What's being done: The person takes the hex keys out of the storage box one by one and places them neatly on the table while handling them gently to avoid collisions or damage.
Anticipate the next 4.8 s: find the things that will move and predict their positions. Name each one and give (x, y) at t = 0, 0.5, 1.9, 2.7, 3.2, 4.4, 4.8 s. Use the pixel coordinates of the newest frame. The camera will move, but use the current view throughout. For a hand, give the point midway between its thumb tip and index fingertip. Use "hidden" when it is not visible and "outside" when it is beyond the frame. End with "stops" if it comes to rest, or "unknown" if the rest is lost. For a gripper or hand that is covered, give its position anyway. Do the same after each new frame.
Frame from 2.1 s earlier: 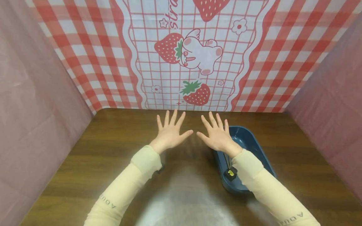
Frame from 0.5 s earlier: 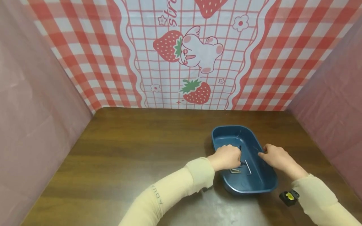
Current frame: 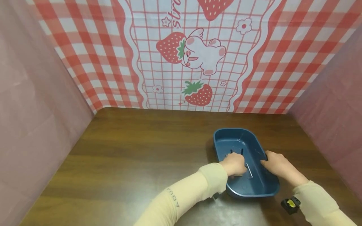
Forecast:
silver hex key: hidden hidden (243, 158) (246, 154) (231, 145) (207, 160) (203, 162)
left hand: (244, 170) (240, 167) (242, 160) (246, 157) (234, 148) (209, 157) (206, 159)

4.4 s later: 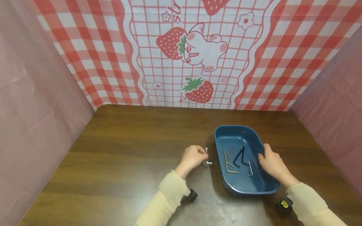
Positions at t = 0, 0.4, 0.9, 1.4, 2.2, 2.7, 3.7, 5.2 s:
silver hex key: (207, 157) (203, 159) (202, 161) (202, 162) (205, 165) (204, 162) stops
left hand: (209, 154) (207, 156) (204, 159) (204, 156) (204, 152) (210, 149) (262, 166) (262, 173)

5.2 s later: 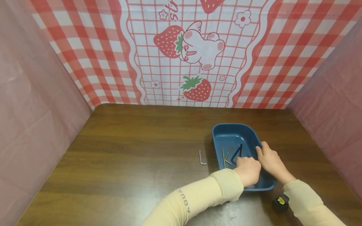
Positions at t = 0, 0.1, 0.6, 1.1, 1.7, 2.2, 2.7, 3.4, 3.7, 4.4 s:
silver hex key: hidden hidden hidden hidden hidden (249, 168) (246, 159) (229, 150) (218, 145) (199, 154)
left hand: (259, 171) (259, 171) (257, 171) (252, 170) (250, 171) (249, 168) (243, 161) (229, 155) (220, 152) (202, 153)

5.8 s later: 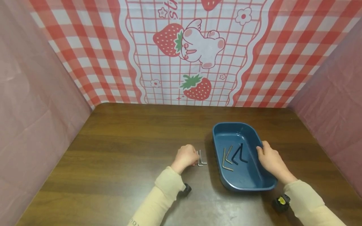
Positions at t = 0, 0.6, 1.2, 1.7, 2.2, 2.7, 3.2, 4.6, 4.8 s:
left hand: (199, 159) (199, 159) (199, 159) (199, 159) (200, 157) (216, 148) (236, 153) stops

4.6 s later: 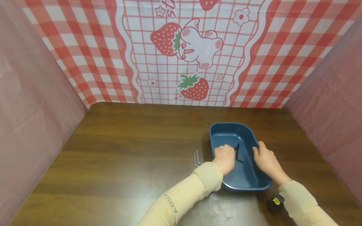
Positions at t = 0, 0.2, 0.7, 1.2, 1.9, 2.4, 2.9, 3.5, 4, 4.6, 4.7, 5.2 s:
gold hex key: hidden hidden (235, 146) (241, 147) (217, 137) (200, 138) (188, 150) (189, 157) (191, 157) (190, 161) (190, 161) (194, 166)
left hand: (232, 154) (233, 155) (232, 153) (239, 150) (219, 141) (202, 142) (190, 154) (189, 162) (189, 162) (192, 161) stops

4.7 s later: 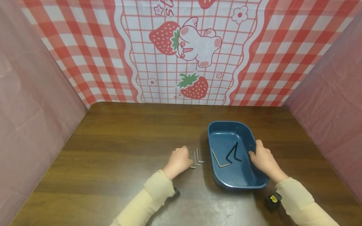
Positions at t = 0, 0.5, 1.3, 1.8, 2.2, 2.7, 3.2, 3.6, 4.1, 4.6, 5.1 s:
gold hex key: (218, 162) (218, 162) (218, 162) (218, 162) (218, 162) (218, 162) (221, 164) (224, 166) (227, 168) (225, 171) (232, 154)
left hand: (192, 159) (193, 162) (194, 162) (194, 150) (210, 144) (228, 150) (229, 155) (227, 157) stops

